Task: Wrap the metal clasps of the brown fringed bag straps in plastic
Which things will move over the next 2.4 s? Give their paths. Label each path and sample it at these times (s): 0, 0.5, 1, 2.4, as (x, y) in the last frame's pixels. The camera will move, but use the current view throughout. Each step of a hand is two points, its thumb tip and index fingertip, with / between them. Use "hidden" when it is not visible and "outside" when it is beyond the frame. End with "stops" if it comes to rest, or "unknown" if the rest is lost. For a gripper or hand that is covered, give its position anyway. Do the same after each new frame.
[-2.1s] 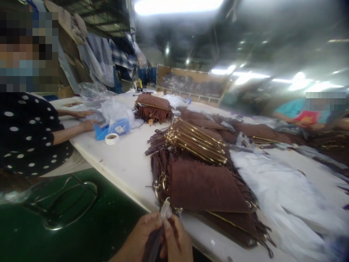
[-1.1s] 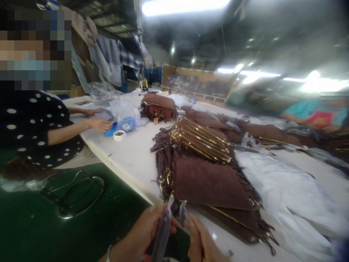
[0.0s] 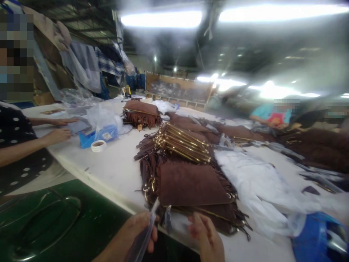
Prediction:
brown fringed bag: (192, 185) (201, 189) hidden hidden
brown fringed bag: hidden hidden (197, 179) (188, 190)
right hand: (198, 215)/(195, 213) (231, 201)/(224, 203) (231, 177)/(231, 171) (189, 215)/(182, 206)

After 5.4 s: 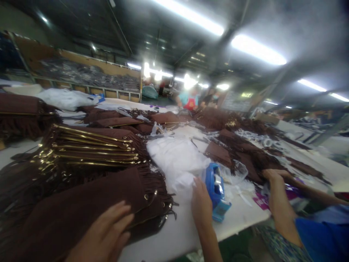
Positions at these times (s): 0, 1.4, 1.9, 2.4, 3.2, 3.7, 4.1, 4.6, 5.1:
brown fringed bag: (85, 213) (88, 214) (88, 214) (88, 214) (68, 221) (63, 226) (75, 220) (64, 227) (65, 226)
clear plastic sleeve: (185, 181) (184, 245) outside outside outside outside outside outside outside
left hand: (122, 236)/(130, 218) (189, 227)/(193, 226) outside outside outside outside outside outside outside

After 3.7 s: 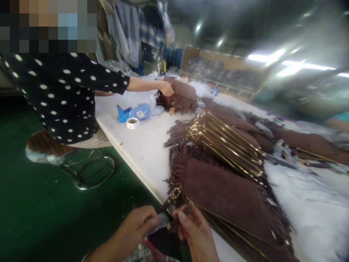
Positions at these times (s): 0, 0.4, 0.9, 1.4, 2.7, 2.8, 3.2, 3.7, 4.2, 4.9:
clear plastic sleeve: (160, 222) (160, 227) (157, 231) (160, 234) (163, 243) (162, 243) (161, 244) (162, 245) (163, 246) (173, 238)
left hand: (159, 219)/(156, 229) (159, 225)/(156, 234) (157, 228)/(156, 235) (157, 231)/(158, 235) (164, 238)/(161, 245) (163, 237)/(161, 244) (165, 236)/(162, 245) (166, 238)/(165, 246) (168, 237)/(164, 247) (176, 229)/(178, 232)
right hand: (180, 212)/(180, 210) (181, 213)/(181, 209) (177, 217)/(180, 208) (177, 214)/(180, 210) (181, 214)/(185, 212) (181, 214)/(184, 212) (181, 214)/(184, 212) (181, 215)/(184, 213) (180, 217)/(184, 213) (188, 230)/(184, 220)

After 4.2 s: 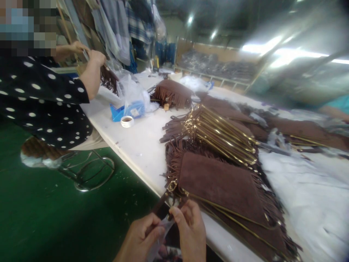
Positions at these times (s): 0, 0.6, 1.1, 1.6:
clear plastic sleeve: (160, 234) (170, 227) (173, 223) (175, 214)
left hand: (165, 226)/(162, 235) (173, 218)/(175, 222) (175, 210)/(179, 212) (174, 204)/(177, 202)
right hand: (176, 206)/(180, 203) (185, 218)/(181, 210) unknown

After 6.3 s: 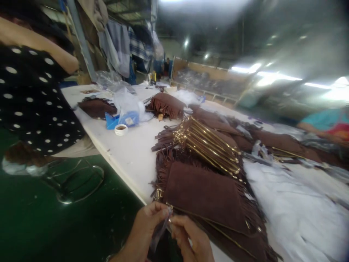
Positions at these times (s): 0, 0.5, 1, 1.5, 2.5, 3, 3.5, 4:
clear plastic sleeve: (160, 231) (160, 227) (165, 228) (165, 227) (168, 220) (166, 222) (162, 228) (161, 228)
right hand: (175, 227)/(167, 227) (176, 223)/(172, 227) (169, 215)/(170, 226) (171, 213)/(169, 221) (176, 218)/(175, 214) (173, 216)/(172, 226) (173, 213)/(171, 220) (172, 213)/(172, 220)

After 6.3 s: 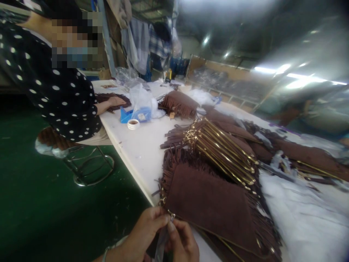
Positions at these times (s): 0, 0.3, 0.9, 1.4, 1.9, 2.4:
clear plastic sleeve: (162, 242) (162, 245) (166, 246) (160, 249) (166, 248) (163, 232)
left hand: (174, 215)/(174, 219) (173, 220)/(175, 221) (173, 226)/(174, 229) (176, 217)/(172, 225) (169, 226)/(174, 233) (167, 230)/(166, 233)
right hand: (171, 222)/(168, 225) (172, 223)/(171, 226) (173, 226)/(173, 228) (172, 224)/(173, 226) (181, 242)/(180, 235) (171, 233)/(169, 226)

